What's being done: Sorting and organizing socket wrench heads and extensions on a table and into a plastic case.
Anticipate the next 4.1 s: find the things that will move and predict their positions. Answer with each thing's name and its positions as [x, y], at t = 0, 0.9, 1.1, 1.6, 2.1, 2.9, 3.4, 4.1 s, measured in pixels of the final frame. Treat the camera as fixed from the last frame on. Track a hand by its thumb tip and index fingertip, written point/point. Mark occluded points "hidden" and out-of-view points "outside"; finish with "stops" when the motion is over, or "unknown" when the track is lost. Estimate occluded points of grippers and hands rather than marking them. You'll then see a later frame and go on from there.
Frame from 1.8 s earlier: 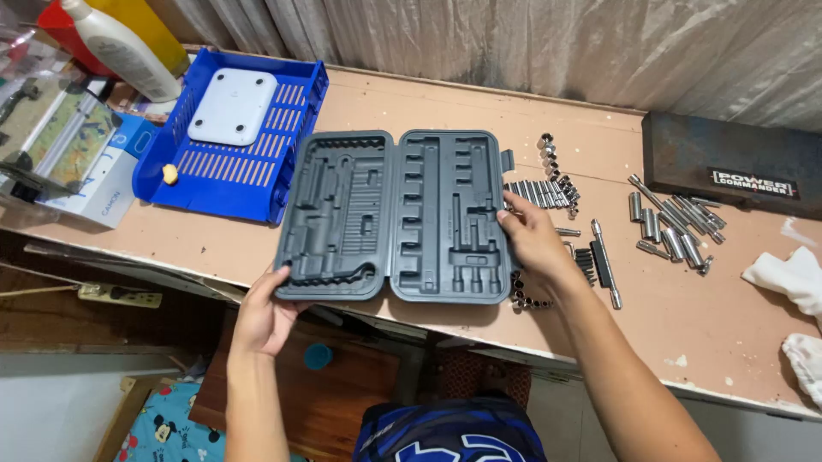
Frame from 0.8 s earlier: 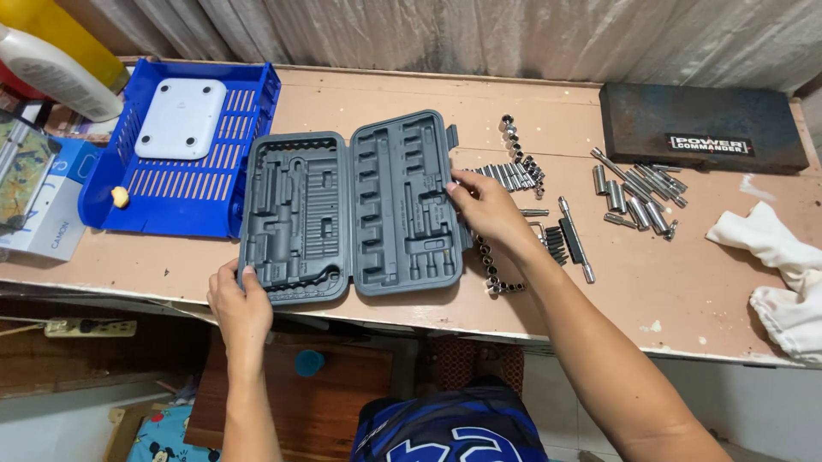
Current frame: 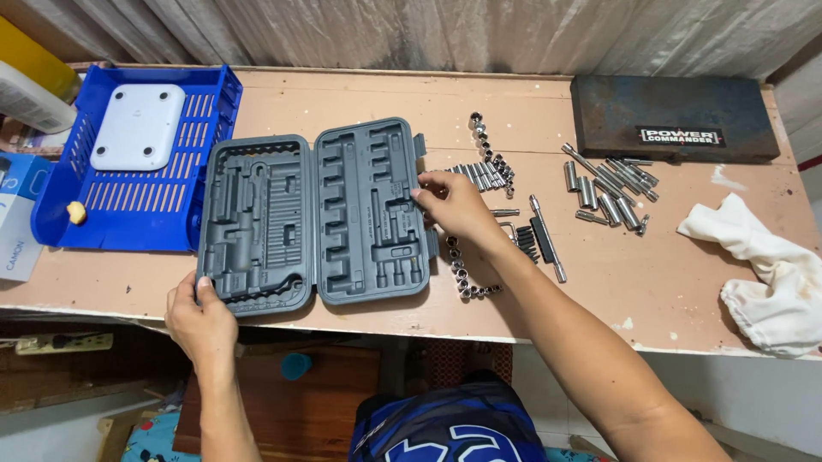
gray plastic tool case: [315, 218] [284, 164] [285, 200] [298, 215] [313, 215] [318, 209] stops
left hand: [202, 281]/[198, 273] [152, 234]/[153, 223] [150, 264]/[154, 251] [174, 292]/[172, 281] [193, 284]/[192, 274] [207, 268]/[203, 260] [368, 186]/[359, 161] [483, 99]/[488, 100]
right hand: [413, 192]/[416, 181] [403, 139]/[395, 114] [390, 175]/[380, 150] [398, 197]/[404, 176] [410, 196]/[415, 170] [504, 140]/[500, 133] [544, 155]/[539, 143] [568, 113]/[522, 116]

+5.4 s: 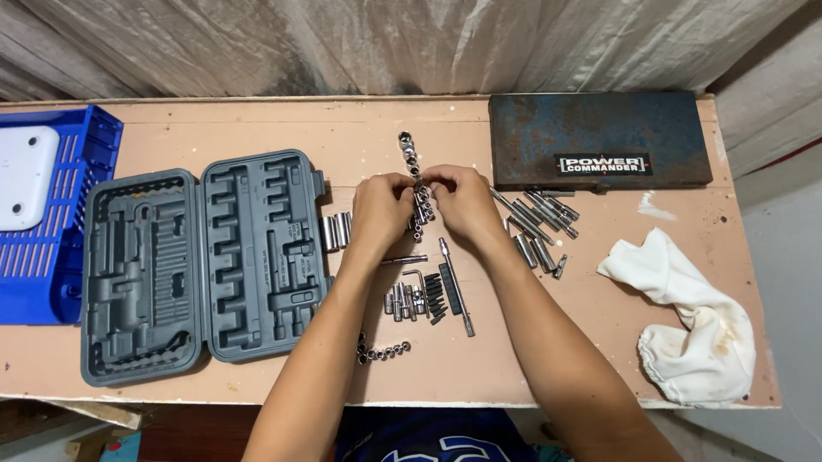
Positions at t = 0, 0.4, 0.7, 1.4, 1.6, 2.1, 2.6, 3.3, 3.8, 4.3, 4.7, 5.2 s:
large chrome deep socket: [525, 250] [525, 250] [525, 250] [525, 250] [525, 250] [525, 250] [525, 250] [525, 250] [525, 250] [525, 250] [524, 254] [523, 293]
left hand: [409, 188]/[411, 181] [395, 198]/[398, 182] [416, 241]/[415, 218] [433, 235]/[427, 212] [431, 237]/[426, 211] [195, 293]/[201, 280] [112, 362]/[80, 355] [323, 363]/[326, 324] [484, 295]/[475, 250] [529, 279]/[524, 234] [542, 282]/[528, 236] [536, 322]/[535, 287]
right hand: [434, 184]/[426, 175] [445, 192]/[433, 179] [454, 213]/[444, 201] [459, 222]/[446, 206] [455, 221]/[440, 208] [400, 248]/[395, 237] [309, 267]/[307, 252] [447, 284]/[442, 275] [523, 282]/[523, 271] [545, 277]/[549, 256] [558, 267]/[558, 247] [551, 270]/[560, 262]

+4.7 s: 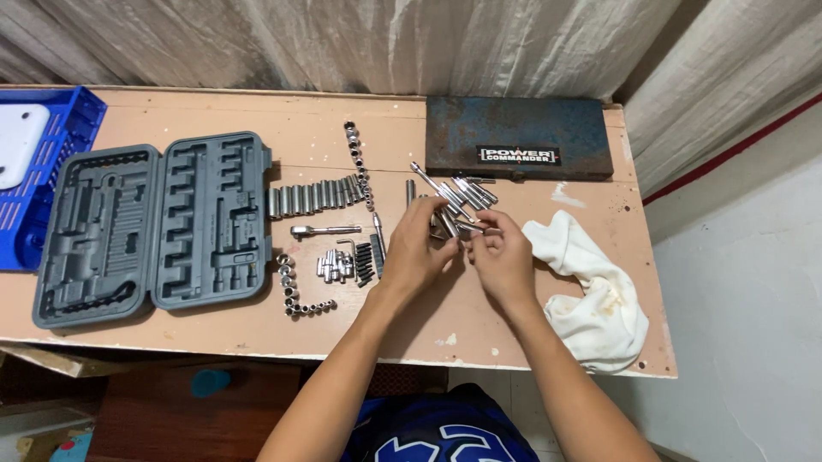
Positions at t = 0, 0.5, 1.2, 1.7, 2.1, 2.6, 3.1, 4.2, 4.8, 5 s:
large chrome deep socket: [448, 223] [444, 257] [444, 240] [429, 238] [397, 233] [303, 245] [217, 241] [176, 255] [176, 292] [176, 292]
large chrome deep socket: [473, 227] [465, 230] [457, 250] [436, 267] stops
left hand: [456, 243]/[444, 201] [447, 275]/[448, 244] [446, 260]/[435, 224] [431, 261]/[424, 220] [384, 253]/[386, 217] [279, 245]/[286, 231] [194, 250]/[194, 232] [139, 280]/[152, 254] [142, 316]/[152, 293] [145, 315]/[152, 288]
right hand: [473, 233]/[475, 217] [465, 233]/[473, 227] [461, 249]/[469, 256] [458, 246]/[457, 235] [401, 246]/[398, 225] [307, 261]/[303, 240] [218, 254]/[215, 237] [179, 260]/[181, 248] [185, 300]/[185, 287] [189, 300]/[192, 288]

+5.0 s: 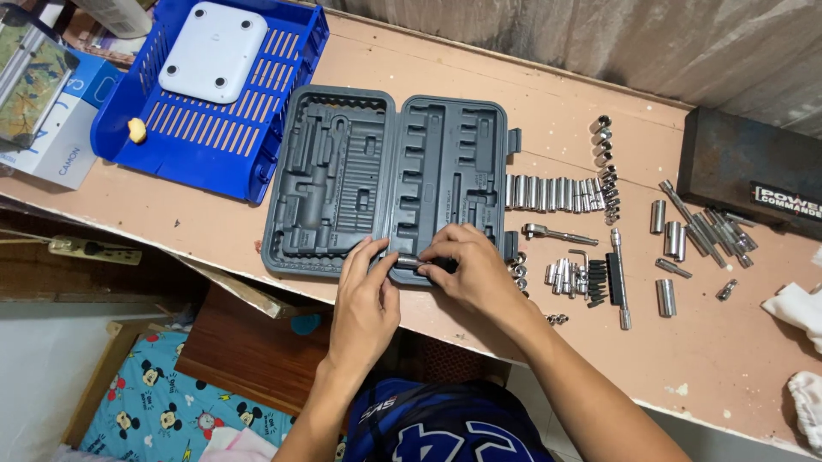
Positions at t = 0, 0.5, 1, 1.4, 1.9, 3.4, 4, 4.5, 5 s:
large chrome deep socket: [665, 298] [665, 298] [665, 298] [665, 298] [665, 298] [665, 298] [665, 298] [660, 279] [648, 262]
left hand: [385, 282]/[394, 253] [390, 281]/[398, 254] [398, 273]/[400, 259] [398, 274]/[401, 258] [388, 276]/[395, 253] [413, 294]/[394, 238] [582, 269]/[575, 218] [681, 289]/[686, 255] [665, 284]/[672, 245]
right hand: [421, 273]/[422, 259] [423, 270]/[425, 251] [420, 271]/[422, 256] [422, 270]/[425, 253] [422, 275]/[424, 251] [445, 249]/[433, 235] [591, 245]/[590, 230] [672, 291]/[685, 275] [672, 280]/[676, 263]

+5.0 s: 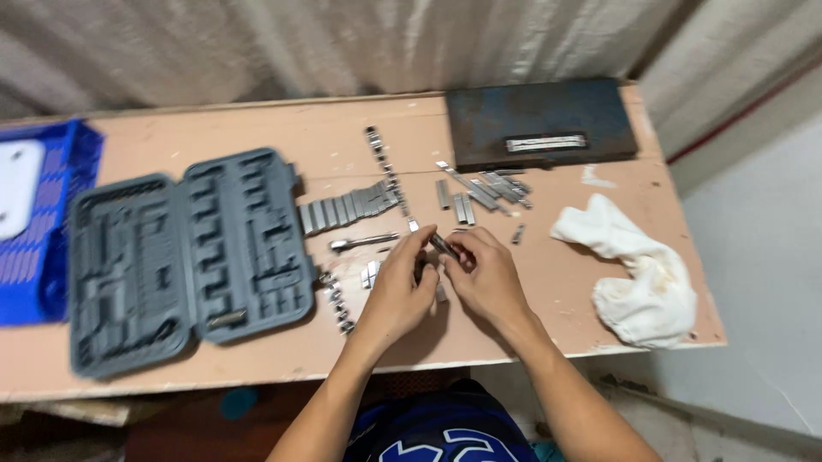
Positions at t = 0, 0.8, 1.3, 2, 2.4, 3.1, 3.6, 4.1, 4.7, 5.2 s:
large chrome deep socket: [444, 245] [222, 298] [232, 295] [234, 297] [226, 290] stops
medium chrome deep socket: [460, 208] [460, 208] [460, 208] [460, 208] [460, 208] [460, 208] [460, 208] [471, 195] [386, 212] [255, 256]
left hand: [430, 266]/[433, 228] [209, 344]/[187, 304] [263, 355]/[192, 306] [259, 354]/[202, 305] [174, 330]/[167, 298] [335, 249]/[351, 224] [450, 202]/[452, 174] [477, 213]/[467, 178] [376, 215]/[367, 206] [231, 281]/[233, 259]
right hand: [446, 258]/[448, 241] [222, 306]/[218, 293] [230, 303]/[229, 293] [233, 304]/[226, 291] [259, 279]/[230, 268] [381, 241]/[379, 224] [481, 222]/[491, 208] [510, 210]/[508, 197] [401, 226]/[393, 209] [263, 269]/[255, 251]

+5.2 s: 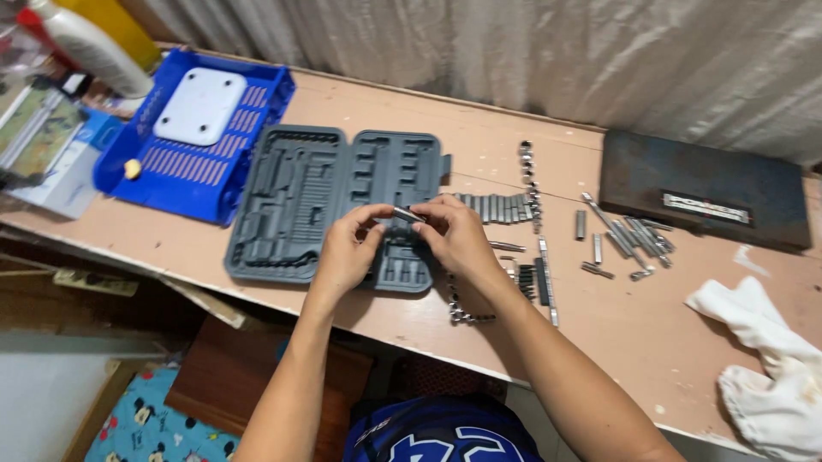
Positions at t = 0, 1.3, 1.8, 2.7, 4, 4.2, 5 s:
medium chrome deep socket: [406, 214] [360, 217] stops
medium chrome deep socket: [581, 225] [581, 225] [581, 225] [577, 219] [366, 193] stops
left hand: [382, 228]/[391, 210] [343, 234]/[345, 210] [337, 227]/[335, 197] [550, 223]/[558, 209] [354, 218]/[353, 189] [355, 219]/[354, 192] [352, 208]/[352, 192]
right hand: [416, 226]/[412, 209] [366, 223]/[367, 212] [438, 197]/[428, 181] [568, 225]/[584, 227] [373, 201]/[370, 193] [374, 200]/[370, 192] [397, 192]/[393, 182]

